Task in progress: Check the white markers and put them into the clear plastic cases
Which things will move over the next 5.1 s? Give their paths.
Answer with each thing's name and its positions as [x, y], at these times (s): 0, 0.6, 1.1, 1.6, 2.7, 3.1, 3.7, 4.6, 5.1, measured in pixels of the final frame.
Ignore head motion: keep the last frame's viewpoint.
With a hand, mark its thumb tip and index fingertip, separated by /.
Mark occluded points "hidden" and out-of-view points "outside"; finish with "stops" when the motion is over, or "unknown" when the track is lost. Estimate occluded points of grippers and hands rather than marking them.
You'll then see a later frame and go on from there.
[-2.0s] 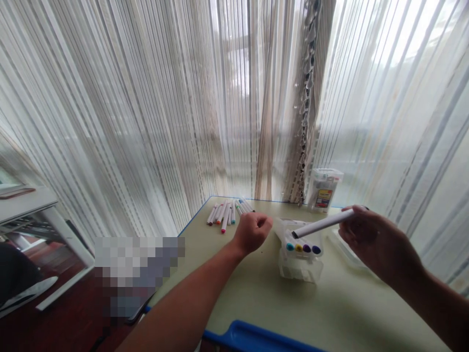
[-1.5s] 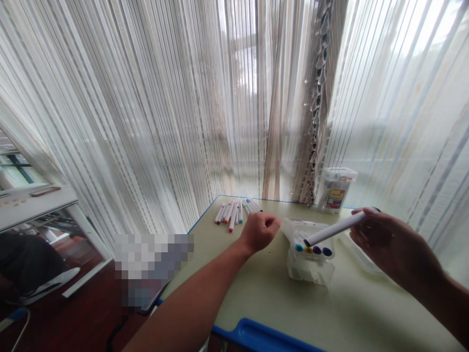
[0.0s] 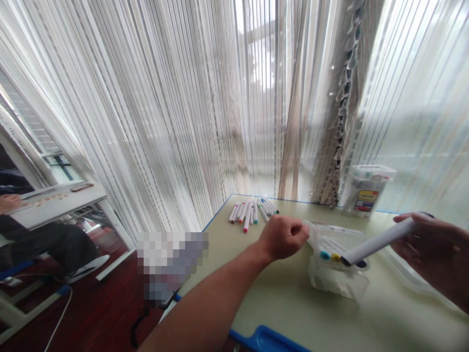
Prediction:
white marker with dark ends: [382, 240] [383, 239] [382, 242] [382, 242] [376, 234] [369, 227] [349, 222] [340, 222] [345, 229]
left hand: [308, 229]/[291, 239] [308, 230]/[291, 240] [309, 231]/[292, 240] [309, 231]/[292, 240] [303, 221]/[287, 233] [317, 222]/[308, 237] [305, 218]/[301, 236] [308, 224]/[301, 234] [302, 218]/[295, 234]
right hand: [405, 226]/[405, 218] [403, 227]/[402, 220] [404, 224]/[405, 218] [405, 228]/[407, 218] [421, 216]/[407, 220] [422, 220]/[409, 218] [392, 233]/[387, 221] [376, 231]/[375, 223] [394, 258]/[402, 241]

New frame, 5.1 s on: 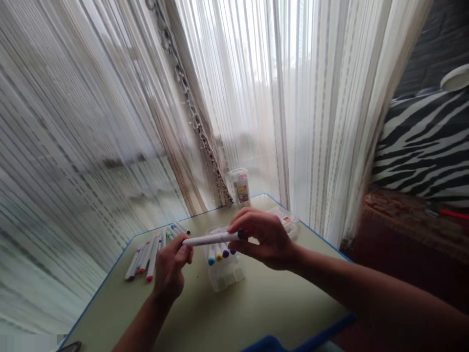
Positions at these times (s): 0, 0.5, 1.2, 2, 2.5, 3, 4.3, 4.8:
white marker with dark ends: [213, 239] [215, 229] [216, 229] [221, 230] [219, 232] [222, 230] [238, 233] [224, 252]
left hand: [188, 244]/[189, 261] [183, 247]/[187, 266] [182, 241]/[188, 267] [190, 245]/[189, 271] [185, 247]/[187, 272] [191, 251]/[190, 260] [187, 240]/[191, 257] [188, 239]/[192, 256]
right hand: [230, 251]/[229, 237] [234, 225]/[236, 220] [233, 221]/[234, 221] [235, 216]/[242, 223] [236, 219]/[242, 222] [236, 220]/[238, 220] [250, 221]/[251, 220] [227, 258]/[226, 253]

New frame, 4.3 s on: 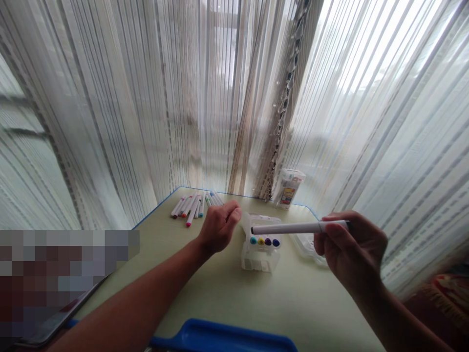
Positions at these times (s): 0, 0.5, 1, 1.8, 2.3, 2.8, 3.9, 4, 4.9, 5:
white marker with dark ends: [297, 228] [272, 237] [258, 234] [256, 233] stops
white marker with pink ends: [193, 211] [193, 211] [193, 211] [193, 211] [193, 211] [193, 211] [193, 211] [193, 211] [198, 204] [199, 203]
left hand: [240, 209]/[237, 225] [240, 209]/[237, 224] [240, 208]/[238, 225] [242, 211]/[240, 225] [240, 212]/[238, 224] [208, 204]/[209, 202] [224, 214]/[219, 213] [221, 212]/[219, 210] [196, 212]/[195, 204] [197, 213]/[196, 206]
right hand: [328, 223]/[325, 223] [276, 244]/[281, 240] [257, 248]/[258, 237] [259, 244]/[256, 236] [281, 242]/[275, 237] [294, 214]/[289, 211] [291, 215]/[288, 214] stops

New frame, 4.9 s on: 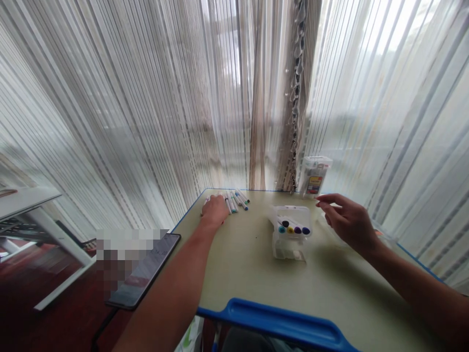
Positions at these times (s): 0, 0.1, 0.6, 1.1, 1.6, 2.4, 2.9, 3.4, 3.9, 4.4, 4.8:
white marker with pink ends: [224, 201] [225, 200] [227, 196] [276, 184] [302, 206] [305, 201] [303, 204] [300, 207] [301, 209] [302, 211] [302, 206]
left hand: [223, 209]/[221, 202] [224, 210]/[222, 204] [228, 201]/[226, 202] [268, 196]/[267, 190] [290, 216]/[290, 208] [279, 206]/[280, 206] [280, 208]/[280, 210] [278, 208]/[279, 211] [276, 208]/[279, 211] stops
right hand: [319, 203]/[316, 202] [318, 203]/[316, 203] [317, 202]/[316, 202] [324, 197]/[319, 197] [332, 207]/[327, 205] [327, 207]/[326, 200] [320, 210]/[318, 206] [318, 212]/[314, 209] stops

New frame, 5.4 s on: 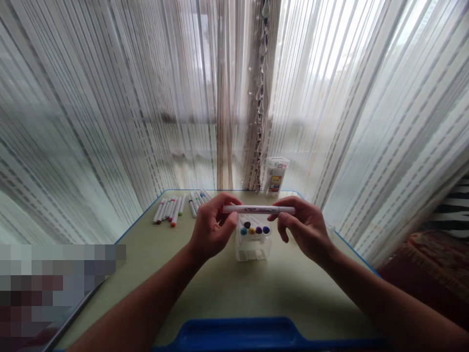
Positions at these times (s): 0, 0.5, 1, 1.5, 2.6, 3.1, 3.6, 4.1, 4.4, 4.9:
white marker with pink ends: [259, 209] [258, 209] [261, 207] [261, 204] [256, 198] [257, 198] [256, 199] [259, 203] stops
left hand: [238, 215]/[241, 212] [244, 208]/[241, 211] [245, 202]/[244, 206] [243, 201]/[244, 203] [230, 193]/[237, 193] [226, 195]/[236, 192] [237, 198]/[237, 196] [241, 200]/[236, 205] [231, 195]/[237, 199] [239, 198]/[239, 200]
right hand: [278, 214]/[275, 210] [278, 212]/[276, 211] [280, 207]/[276, 206] [282, 203]/[276, 203] [292, 194]/[276, 194] [294, 193]/[279, 196] [286, 199]/[281, 197] [286, 200]/[281, 203] [292, 193]/[280, 197] [293, 194]/[283, 198]

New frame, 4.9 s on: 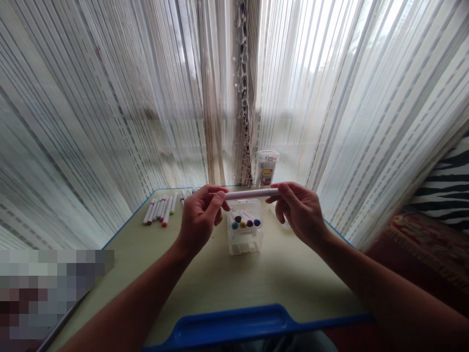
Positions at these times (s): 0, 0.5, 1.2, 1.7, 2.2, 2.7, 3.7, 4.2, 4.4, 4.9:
left hand: [228, 192]/[229, 194] [236, 201]/[230, 197] [230, 193]/[230, 193] [226, 192]/[230, 191] [233, 197]/[230, 197] [224, 191]/[229, 187] [237, 199]/[233, 192] [238, 202]/[233, 198] [237, 202]/[234, 198] [232, 198]/[233, 197]
right hand: [281, 185]/[272, 190] [268, 198]/[272, 197] [272, 192]/[267, 193] [275, 189]/[269, 190] [269, 195]/[268, 194] [275, 188]/[268, 189] [272, 194]/[270, 192] [270, 196]/[269, 199] [269, 195]/[268, 197] [270, 194]/[266, 194]

